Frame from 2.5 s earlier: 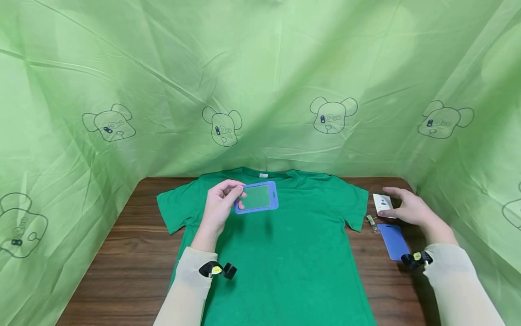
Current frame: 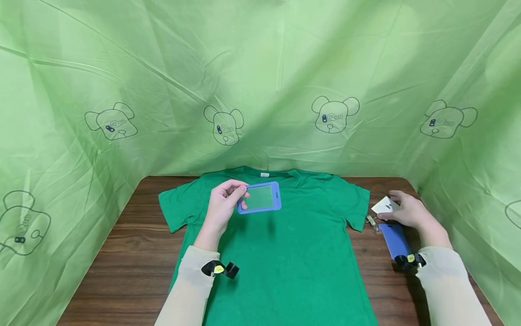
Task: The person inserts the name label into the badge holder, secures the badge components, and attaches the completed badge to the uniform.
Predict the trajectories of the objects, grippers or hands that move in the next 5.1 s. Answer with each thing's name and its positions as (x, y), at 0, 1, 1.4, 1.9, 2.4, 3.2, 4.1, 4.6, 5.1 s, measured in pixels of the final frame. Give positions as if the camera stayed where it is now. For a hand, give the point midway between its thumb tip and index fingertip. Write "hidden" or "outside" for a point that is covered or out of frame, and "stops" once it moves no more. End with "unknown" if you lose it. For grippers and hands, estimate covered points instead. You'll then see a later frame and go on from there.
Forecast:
blue badge holder frame with clear window: (259, 197) (260, 198) (260, 199) (261, 199) (260, 198) (263, 199) (274, 205) (277, 207) (282, 210)
white paper name label: (383, 206) (356, 182) (329, 191) (319, 189) (322, 197) (315, 201) (301, 205) (294, 206) (289, 210)
left hand: (245, 187) (246, 188) (245, 188) (246, 188) (246, 187) (249, 188) (261, 193) (266, 196) (270, 198)
right hand: (387, 204) (358, 183) (337, 186) (332, 188) (329, 194) (320, 195) (309, 196) (301, 200) (295, 203)

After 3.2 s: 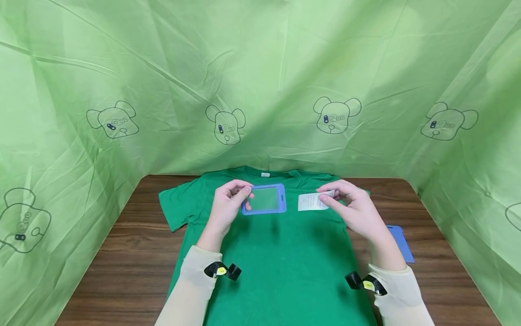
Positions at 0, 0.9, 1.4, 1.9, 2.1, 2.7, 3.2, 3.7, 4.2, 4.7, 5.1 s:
blue badge holder frame with clear window: (264, 199) (275, 205) (279, 207) (283, 210) (286, 210) (285, 208) (286, 207) (287, 207) (277, 196) stops
white paper name label: (316, 201) (302, 205) (295, 206) (290, 210) (287, 210) (283, 208) (285, 207) (285, 207) (275, 196) stops
left hand: (250, 188) (262, 193) (267, 196) (271, 198) (276, 202) (272, 200) (268, 199) (268, 200) (257, 192) stops
right hand: (321, 195) (310, 196) (303, 200) (296, 204) (296, 204) (297, 205) (299, 204) (302, 202) (329, 204) (381, 215) (392, 226)

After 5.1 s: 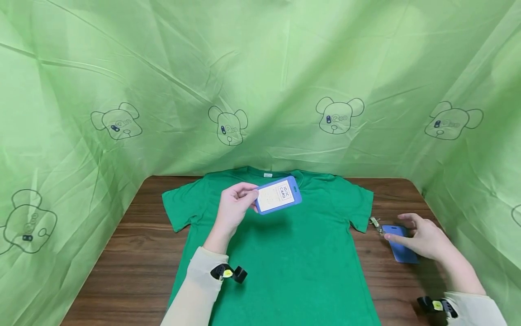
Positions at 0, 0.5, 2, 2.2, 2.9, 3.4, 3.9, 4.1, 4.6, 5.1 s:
blue badge back cover: (400, 244) (402, 244) (404, 231) (405, 231) (410, 223) (397, 206) (363, 186) (341, 189) (323, 193) (316, 195)
right hand: (395, 227) (399, 230) (400, 219) (402, 218) (407, 204) (395, 186) (365, 174) (344, 177) (328, 183) (322, 186)

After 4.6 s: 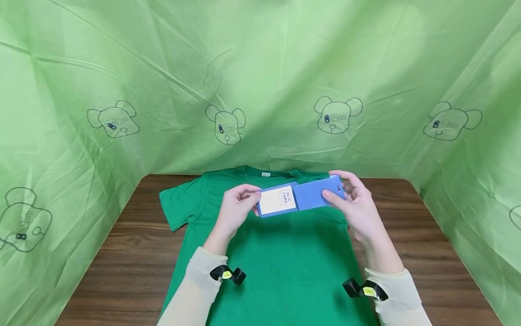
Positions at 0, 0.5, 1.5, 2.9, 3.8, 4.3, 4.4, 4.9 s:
blue badge back cover: (318, 193) (312, 197) (308, 197) (294, 197) (288, 201) stops
right hand: (326, 183) (320, 186) (315, 188) (311, 191) (305, 196) stops

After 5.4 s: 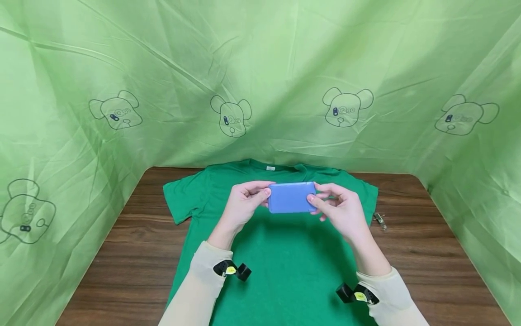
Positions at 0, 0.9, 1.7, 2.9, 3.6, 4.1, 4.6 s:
blue badge holder frame with clear window: (291, 197) (292, 198) (290, 198) (286, 205) (281, 201) stops
blue badge back cover: (292, 197) (292, 198) (291, 198) (286, 205) (281, 201) stops
left hand: (271, 189) (271, 189) (270, 188) (290, 208) (287, 203) stops
right hand: (311, 193) (310, 194) (309, 195) (301, 202) (331, 196) (379, 204) (382, 213)

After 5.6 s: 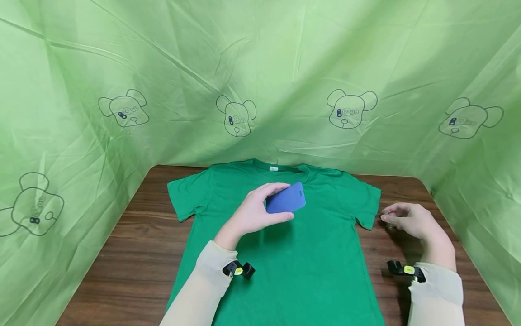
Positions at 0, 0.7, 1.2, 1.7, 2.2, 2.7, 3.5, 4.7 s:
blue badge holder frame with clear window: (285, 199) (287, 201) (293, 203) stops
blue badge back cover: (285, 199) (287, 201) (293, 203) stops
small metal badge clip: (383, 218) (358, 201) (324, 196) stops
right hand: (384, 216) (357, 196) (325, 194) (318, 197) (316, 198) (316, 196) (316, 193) (311, 196)

